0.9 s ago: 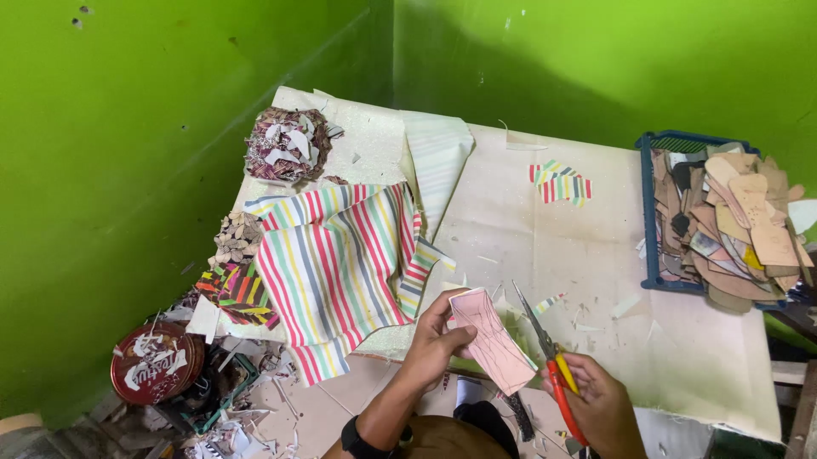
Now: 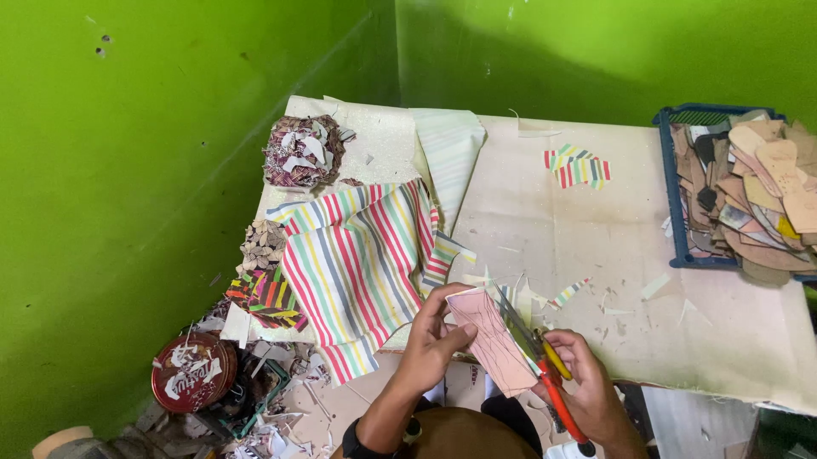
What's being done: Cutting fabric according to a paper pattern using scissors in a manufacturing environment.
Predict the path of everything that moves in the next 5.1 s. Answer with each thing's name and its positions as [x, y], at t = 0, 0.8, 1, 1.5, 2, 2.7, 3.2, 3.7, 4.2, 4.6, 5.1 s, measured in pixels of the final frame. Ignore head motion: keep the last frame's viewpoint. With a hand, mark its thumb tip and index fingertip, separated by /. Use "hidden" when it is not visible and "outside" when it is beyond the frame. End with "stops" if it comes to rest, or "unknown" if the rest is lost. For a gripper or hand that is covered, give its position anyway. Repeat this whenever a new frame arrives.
scissors with red and yellow handles: [540, 354] [521, 347] [521, 351] [519, 353] [524, 355] [523, 355] [555, 306] [538, 298] [532, 288] stops
pink paper pattern: [492, 339] [499, 370] [499, 372] [495, 371] [498, 370] [501, 373] [497, 349] [484, 323] [500, 322] [553, 315] [585, 270]
small striped fabric piece: hidden hidden hidden hidden hidden hidden hidden hidden hidden [574, 314] [573, 267]
left hand: [472, 328]/[469, 289] [476, 347]/[474, 316] [476, 349]/[474, 316] [474, 348]/[474, 320] [478, 348]/[477, 318] [481, 350]/[481, 322] [482, 333]/[477, 297] [469, 310]/[469, 298] [499, 307]/[503, 277] [560, 294]/[558, 277] [569, 255]/[564, 255]
right hand: [532, 385]/[544, 338] [521, 378]/[549, 334] [517, 380]/[551, 338] [517, 381]/[552, 342] [527, 382]/[548, 343] [520, 387]/[555, 346] [542, 330]/[564, 319] [539, 313]/[555, 303] [556, 303]/[553, 298] [581, 302]/[565, 295] [587, 263]/[581, 266]

